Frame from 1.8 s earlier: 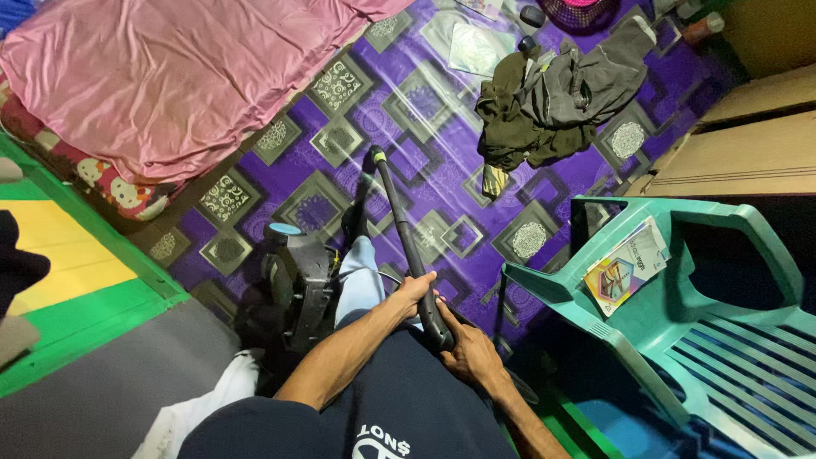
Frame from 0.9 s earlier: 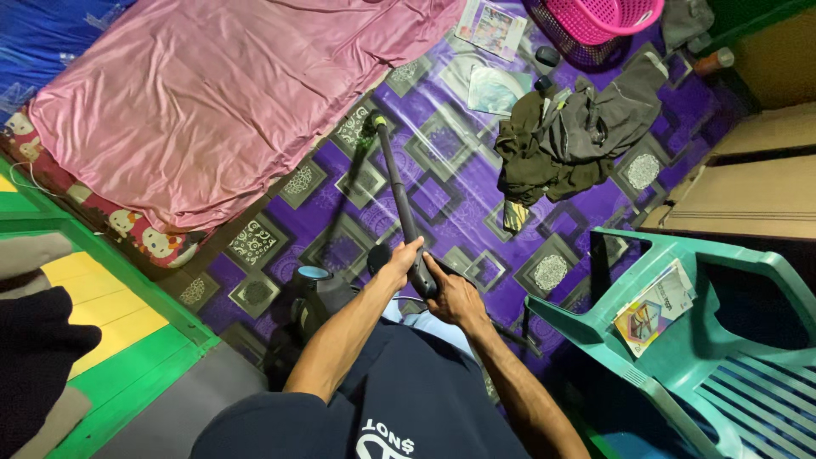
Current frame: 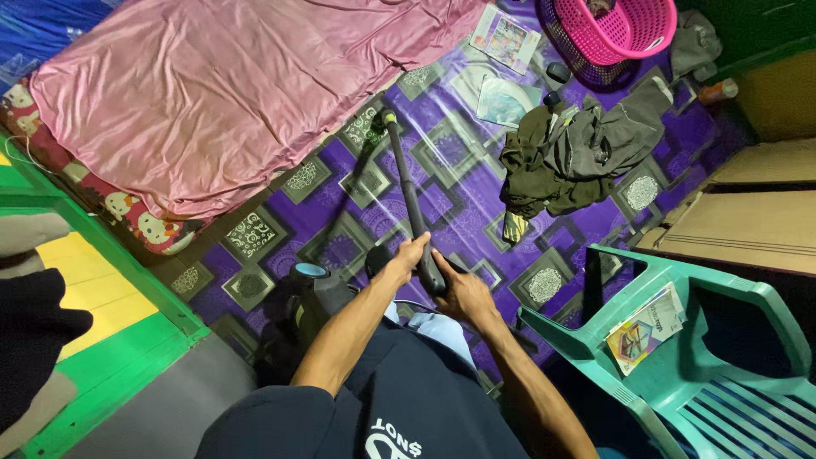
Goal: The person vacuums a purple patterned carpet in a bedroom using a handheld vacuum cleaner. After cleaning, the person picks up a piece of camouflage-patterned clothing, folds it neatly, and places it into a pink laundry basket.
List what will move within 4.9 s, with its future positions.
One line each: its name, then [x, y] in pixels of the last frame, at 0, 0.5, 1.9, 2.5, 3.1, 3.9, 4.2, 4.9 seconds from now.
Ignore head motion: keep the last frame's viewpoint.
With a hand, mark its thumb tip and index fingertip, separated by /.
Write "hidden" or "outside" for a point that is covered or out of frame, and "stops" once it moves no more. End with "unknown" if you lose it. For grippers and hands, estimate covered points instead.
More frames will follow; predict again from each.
black vacuum wand with green tip: [411, 201] [432, 258] [409, 214] [401, 193] [441, 248] [439, 210] [437, 185] [438, 162]
left hand: [426, 235]/[425, 244] [461, 294]/[457, 307] [431, 241]/[432, 250] [421, 224]/[422, 233] [473, 285]/[465, 295] [457, 254]/[450, 260] [449, 228]/[443, 235] [445, 209]/[446, 222]
right hand: [440, 298]/[436, 248] [474, 377]/[469, 314] [439, 316]/[439, 267] [429, 285]/[430, 240] [475, 360]/[476, 301] [447, 309]/[459, 258] [442, 283]/[453, 234] [444, 254]/[454, 207]

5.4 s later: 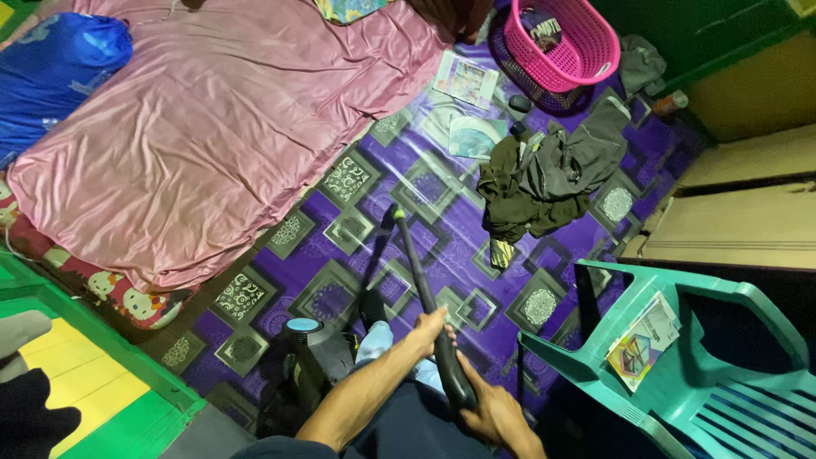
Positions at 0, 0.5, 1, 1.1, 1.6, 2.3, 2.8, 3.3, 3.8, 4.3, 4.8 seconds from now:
black vacuum wand with green tip: [427, 301] [435, 309] [429, 244] [429, 239] [419, 246] [400, 321] [436, 400] outside [488, 398] [482, 324] [483, 324]
left hand: [447, 305]/[449, 316] [455, 324]/[451, 335] [439, 266]/[438, 272] [439, 259]/[440, 267] [429, 270]/[430, 280] [414, 316]/[402, 315] [453, 380]/[428, 375] outside/[483, 451] [495, 410]/[475, 391] [483, 366]/[478, 353] [477, 358]/[477, 359]
right hand: [466, 415]/[464, 351] [464, 440]/[469, 370] [440, 341]/[451, 291] [438, 333]/[450, 283] [423, 335]/[438, 285] [425, 438]/[433, 372] outside outside outside [497, 448]/[500, 389] [497, 446]/[502, 389]

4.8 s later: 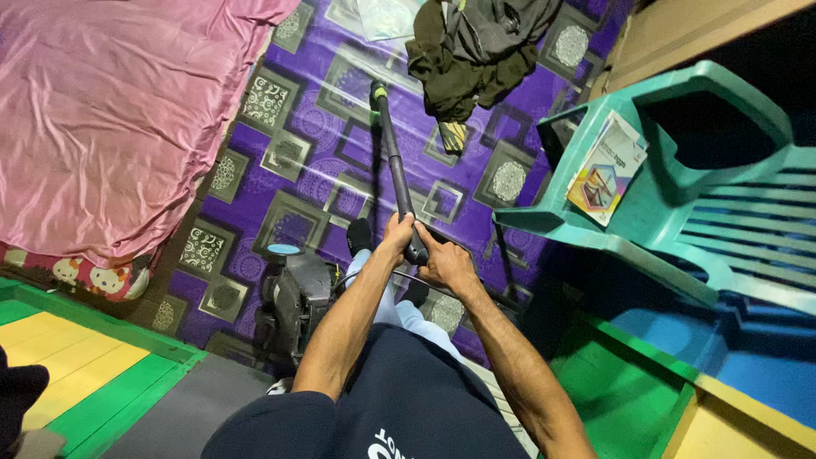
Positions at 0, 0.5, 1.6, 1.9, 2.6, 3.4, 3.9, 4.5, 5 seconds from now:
black vacuum wand with green tip: [396, 173] [423, 225] [475, 318] [486, 356] [489, 308] [526, 225] [534, 213] [520, 298] [486, 276]
left hand: [411, 213]/[414, 216] [434, 256]/[436, 259] [488, 359]/[480, 362] [495, 403]/[483, 410] [485, 341]/[481, 341] [508, 286]/[490, 270] [518, 267]/[502, 257] [526, 343]/[518, 348] [493, 320]/[487, 318]
right hand: [425, 270]/[418, 220] [454, 327]/[447, 275] [499, 443]/[502, 383] outside/[517, 436] [479, 417]/[505, 371] [511, 309]/[530, 266] [524, 289]/[537, 245] [539, 423]/[542, 363] [520, 400]/[513, 340]

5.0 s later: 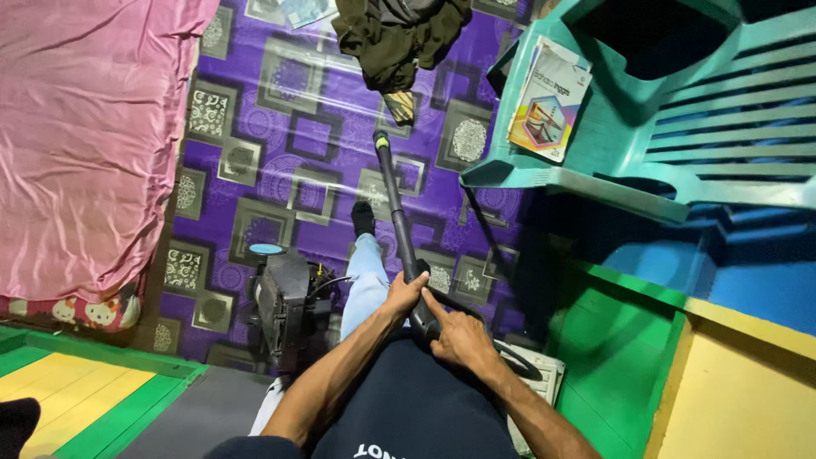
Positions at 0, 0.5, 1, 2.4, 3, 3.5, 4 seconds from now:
black vacuum wand with green tip: [402, 231] [366, 169] [360, 154] [373, 224] [326, 163] [302, 150] [355, 206]
left hand: [426, 273]/[424, 274] [391, 216]/[394, 216] [381, 208]/[386, 209] [411, 252]/[411, 263] [355, 200]/[365, 208] [327, 188]/[344, 200] [393, 229]/[392, 238]
right hand: [439, 342]/[426, 286] [408, 265]/[394, 216] [400, 242]/[384, 196] [422, 326]/[404, 272] [369, 247]/[352, 201] [350, 231]/[330, 182] [405, 298]/[385, 246]

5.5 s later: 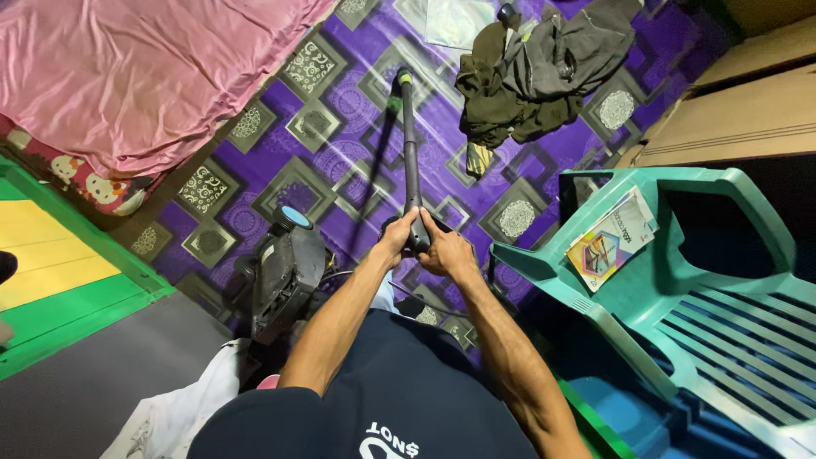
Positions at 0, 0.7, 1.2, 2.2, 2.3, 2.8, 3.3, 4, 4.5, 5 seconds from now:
black vacuum wand with green tip: [412, 161] [420, 213] [445, 297] [401, 291] [398, 278] [396, 236] [396, 255] [398, 325] [387, 260] [389, 235]
left hand: [416, 209]/[421, 225] [434, 237]/[436, 251] [474, 323]/[470, 334] [421, 338]/[417, 345] [418, 327]/[417, 332] [395, 293]/[399, 305] [398, 291]/[403, 301] [422, 374]/[415, 377] [397, 307]/[399, 317] [385, 288]/[395, 301]
right hand: [423, 257]/[424, 207] [439, 313]/[441, 260] [486, 413]/[482, 350] [413, 423]/[417, 367] [409, 407]/[413, 353] [400, 338]/[404, 286] [403, 358]/[406, 304] outside/[413, 402] [397, 376]/[397, 323] [398, 329]/[400, 278]

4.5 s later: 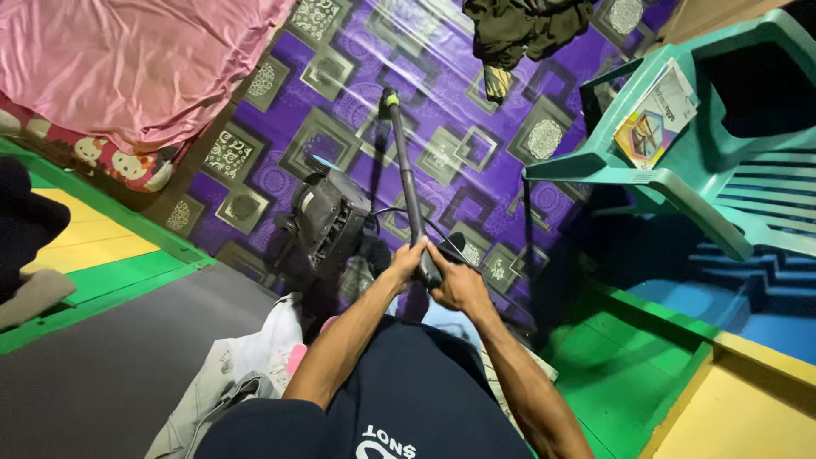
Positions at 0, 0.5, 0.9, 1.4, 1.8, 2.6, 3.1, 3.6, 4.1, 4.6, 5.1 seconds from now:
black vacuum wand with green tip: [409, 186] [407, 158] [411, 189] [446, 261] [468, 321] [408, 251] [397, 229] [447, 274] [460, 305] [421, 249] [393, 208]
left hand: [426, 236]/[429, 247] [411, 213]/[423, 228] [427, 231]/[435, 241] [467, 288]/[475, 303] [493, 350]/[499, 368] [431, 275]/[443, 283] [420, 260]/[431, 270] [473, 295]/[470, 295] [490, 334]/[476, 326] [451, 280]/[433, 274] [416, 249]/[418, 246]
right hand: [436, 290]/[429, 239] [430, 246]/[425, 198] [446, 281]/[434, 232] [500, 364]/[482, 312] [530, 434]/[510, 377] [462, 349]/[441, 301] [453, 316]/[431, 272] [505, 383]/[484, 330] [521, 422]/[501, 364] [472, 356]/[455, 307] [438, 303]/[422, 257]

